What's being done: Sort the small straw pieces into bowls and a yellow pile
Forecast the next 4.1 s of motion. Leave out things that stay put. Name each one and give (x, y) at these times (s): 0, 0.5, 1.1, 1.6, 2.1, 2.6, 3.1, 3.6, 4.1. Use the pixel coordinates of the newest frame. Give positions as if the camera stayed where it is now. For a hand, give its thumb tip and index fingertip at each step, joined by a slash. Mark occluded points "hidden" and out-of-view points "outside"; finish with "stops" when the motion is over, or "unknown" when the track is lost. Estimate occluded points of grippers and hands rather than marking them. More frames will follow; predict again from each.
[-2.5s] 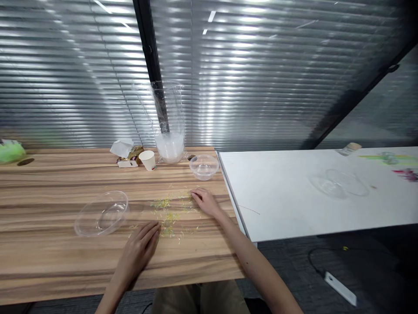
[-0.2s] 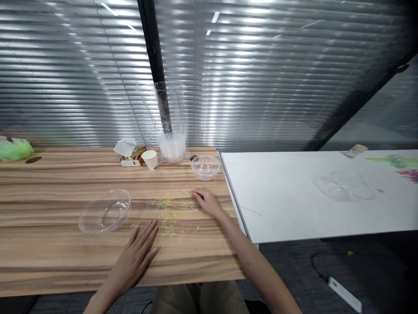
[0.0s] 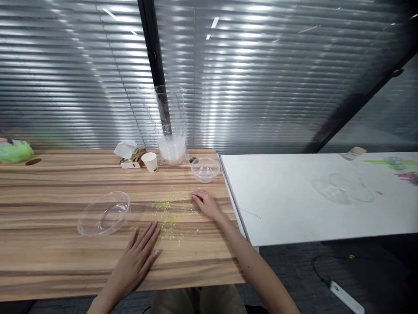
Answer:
left hand: (157, 252)/(161, 230) (169, 244)/(168, 223) (163, 239)/(162, 220) (162, 241)/(162, 222) (138, 233)/(135, 215) (138, 231)/(135, 219) (139, 231)/(137, 219) (140, 231)/(131, 216) (144, 234)/(140, 218)

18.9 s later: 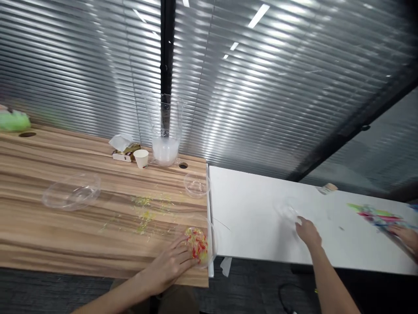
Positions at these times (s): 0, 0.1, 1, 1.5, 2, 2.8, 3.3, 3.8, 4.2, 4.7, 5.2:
clear plastic bowl of colorful straw pieces: (198, 244) (200, 249) (67, 209) (64, 199) stops
left hand: (193, 265)/(202, 265) (187, 270)/(196, 270) (56, 231)/(71, 220) (122, 238)/(126, 209) (116, 255)/(126, 228) (134, 258)/(142, 236) (137, 250)/(144, 228) (133, 252)/(138, 229) (138, 247)/(142, 223) (132, 245)/(136, 224) (129, 249)/(134, 224)
right hand: (299, 222)/(298, 217) (302, 225)/(304, 216) (200, 237)/(196, 229) (180, 250)/(183, 231) stops

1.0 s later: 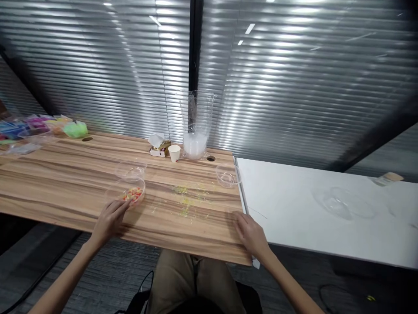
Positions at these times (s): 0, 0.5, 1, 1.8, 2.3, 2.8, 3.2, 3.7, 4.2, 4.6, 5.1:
left hand: (124, 209)/(132, 201) (169, 218)/(169, 195) (167, 231)/(172, 210) (182, 234)/(188, 217) (184, 228)/(188, 210) (180, 229)/(183, 211) (184, 226)/(185, 206) (179, 224)/(180, 207) (177, 227)/(178, 206) (175, 223)/(179, 205) (172, 225)/(173, 205)
right hand: (237, 221)/(232, 214) (219, 231)/(220, 216) stops

